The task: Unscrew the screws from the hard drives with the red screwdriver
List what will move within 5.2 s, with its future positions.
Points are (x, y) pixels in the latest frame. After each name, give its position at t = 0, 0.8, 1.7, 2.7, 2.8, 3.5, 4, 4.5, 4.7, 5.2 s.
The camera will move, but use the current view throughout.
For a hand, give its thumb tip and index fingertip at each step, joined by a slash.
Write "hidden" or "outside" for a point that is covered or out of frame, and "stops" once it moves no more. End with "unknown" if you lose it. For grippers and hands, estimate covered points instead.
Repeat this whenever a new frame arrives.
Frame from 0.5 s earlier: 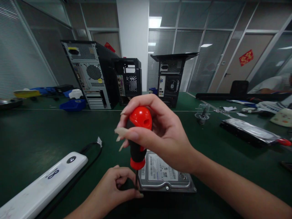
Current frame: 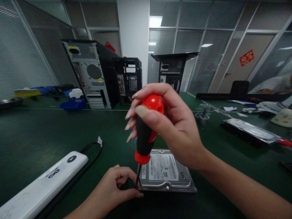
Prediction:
red and black screwdriver: (145, 140) (221, 148) (207, 155) (204, 154) (204, 154) (203, 155) (212, 146) (197, 143) (185, 140) (143, 135)
left hand: (141, 193)/(136, 188) (143, 193)/(137, 188) (143, 191)/(138, 191) (137, 189)/(138, 190) (137, 189)/(139, 190) (137, 186)/(137, 182) (138, 192)/(135, 188) (138, 189)/(135, 190) (140, 203)/(130, 192) (143, 199)/(137, 190)
right hand: (139, 116)/(137, 99) (231, 139)/(226, 138) (214, 162)/(210, 153) (213, 159)/(210, 152) (212, 160)/(209, 152) (212, 162)/(209, 154) (223, 148)/(219, 141) unknown

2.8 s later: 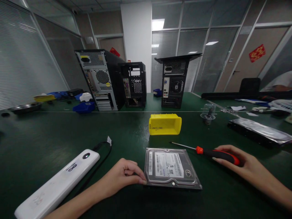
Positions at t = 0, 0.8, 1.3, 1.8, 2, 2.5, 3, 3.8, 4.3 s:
red and black screwdriver: (209, 153) (208, 155) (217, 146) (200, 141) (187, 137) (149, 132) (146, 137) (139, 140) (140, 141)
left hand: (145, 183)/(146, 184) (145, 180)/(144, 178) (145, 186)/(143, 182) (146, 183)/(143, 184) (148, 196)/(139, 186) (150, 192)/(145, 184) stops
right hand: (217, 158)/(215, 152) (217, 160)/(214, 153) (228, 147)/(225, 140) unknown

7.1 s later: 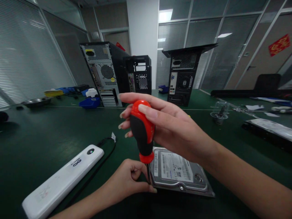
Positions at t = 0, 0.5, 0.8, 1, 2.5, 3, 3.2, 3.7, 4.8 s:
red and black screwdriver: (145, 144) (149, 145) (151, 144) (148, 143) (145, 146) (144, 143) (153, 145) (171, 148) (165, 146)
right hand: (142, 108)/(120, 97) (139, 121)/(133, 102) (140, 117)/(137, 105) (147, 106)/(122, 98) (133, 135)/(130, 107) (134, 121)/(129, 98) (146, 124)/(138, 97) (160, 137)/(151, 104) (156, 124)/(154, 104)

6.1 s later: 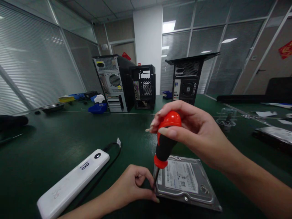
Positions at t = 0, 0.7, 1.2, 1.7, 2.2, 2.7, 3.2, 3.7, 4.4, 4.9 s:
red and black screwdriver: (164, 150) (159, 154) (158, 154) (162, 154) (159, 153) (157, 153) (157, 154) (158, 153) (159, 156) (158, 152)
right hand: (161, 134)/(160, 117) (158, 136)/(156, 120) (168, 120)/(148, 112) (164, 119)/(166, 117) (168, 123)/(152, 111) (161, 125)/(151, 115) (165, 127)/(148, 109) (164, 125)/(148, 107) (156, 139)/(159, 124) (163, 134)/(151, 107)

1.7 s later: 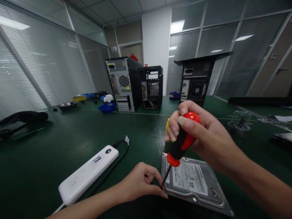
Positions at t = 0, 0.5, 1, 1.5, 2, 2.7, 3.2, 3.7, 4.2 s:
red and black screwdriver: (178, 150) (174, 148) (172, 148) (173, 149) (174, 149) (176, 150) (174, 147) (207, 129) hidden
right hand: (180, 117)/(181, 116) (182, 121)/(168, 110) (177, 123)/(167, 114) (180, 125)/(164, 108) (179, 123)/(164, 106) (172, 135)/(175, 122) (178, 132)/(167, 106) (225, 91)/(220, 97) unknown

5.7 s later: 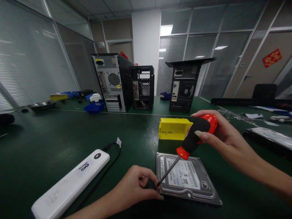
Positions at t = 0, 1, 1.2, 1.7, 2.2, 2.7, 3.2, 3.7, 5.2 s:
red and black screwdriver: (188, 145) (167, 157) (160, 160) (165, 152) (160, 148) (165, 151) (162, 149) (166, 152) (168, 147)
right hand: (197, 131)/(194, 118) (149, 171)/(150, 128) (151, 151)/(145, 145) (152, 141)/(159, 126) (158, 116)/(144, 120) (152, 140)/(154, 120) (163, 124)/(144, 128) (156, 152)/(153, 126) (161, 120)/(147, 120)

